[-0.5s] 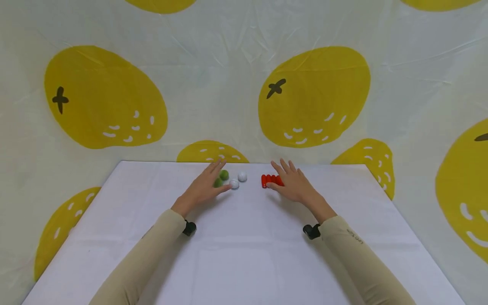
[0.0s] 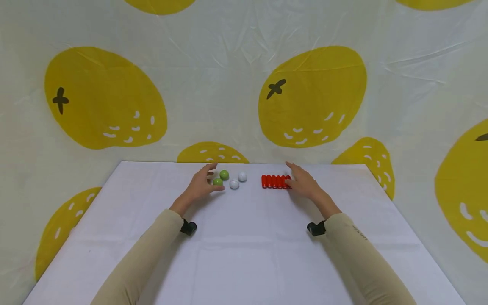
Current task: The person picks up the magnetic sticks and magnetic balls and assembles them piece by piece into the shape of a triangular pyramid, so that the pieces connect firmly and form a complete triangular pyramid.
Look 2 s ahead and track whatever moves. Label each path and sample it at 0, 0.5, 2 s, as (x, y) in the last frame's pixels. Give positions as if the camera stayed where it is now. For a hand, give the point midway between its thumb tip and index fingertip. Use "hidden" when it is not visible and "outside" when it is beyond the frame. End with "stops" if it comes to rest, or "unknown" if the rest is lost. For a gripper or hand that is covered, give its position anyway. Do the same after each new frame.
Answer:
green magnetic ball: (217, 182) (218, 182) (213, 194)
left hand: (225, 176) (222, 181) (218, 193)
right hand: (291, 172) (297, 179) (295, 189)

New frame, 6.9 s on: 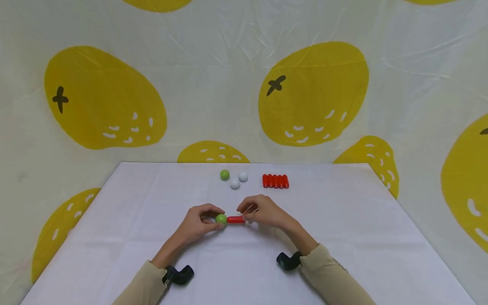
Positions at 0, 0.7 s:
right hand: (245, 216) (248, 193)

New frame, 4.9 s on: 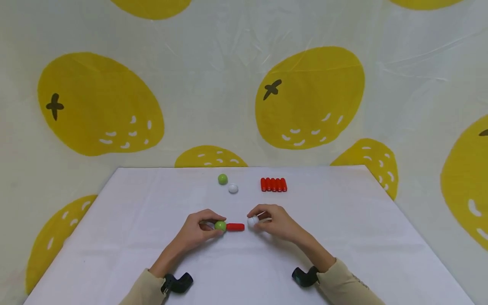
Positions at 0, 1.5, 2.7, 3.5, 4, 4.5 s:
right hand: (256, 223) (254, 226) (273, 204) (289, 186) (290, 180) (289, 181)

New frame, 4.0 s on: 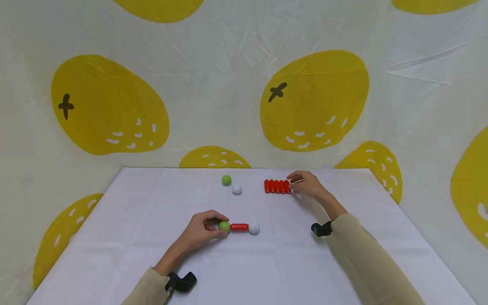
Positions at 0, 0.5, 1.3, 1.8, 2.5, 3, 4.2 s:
red magnetic stick: (287, 186) (287, 186) (288, 186) (289, 188) (290, 193) (281, 201) (254, 214)
right hand: (293, 183) (292, 183) (293, 184) (295, 184) (294, 187) (284, 197) (257, 210)

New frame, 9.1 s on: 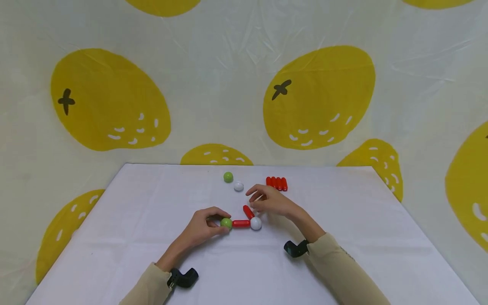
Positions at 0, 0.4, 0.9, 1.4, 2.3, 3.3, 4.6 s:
white magnetic ball: (239, 186) (239, 186) (239, 186) (237, 186) (237, 187) (241, 184) (244, 196)
right hand: (254, 201) (251, 195) (246, 186) (240, 184) (241, 185) (244, 184) (245, 195)

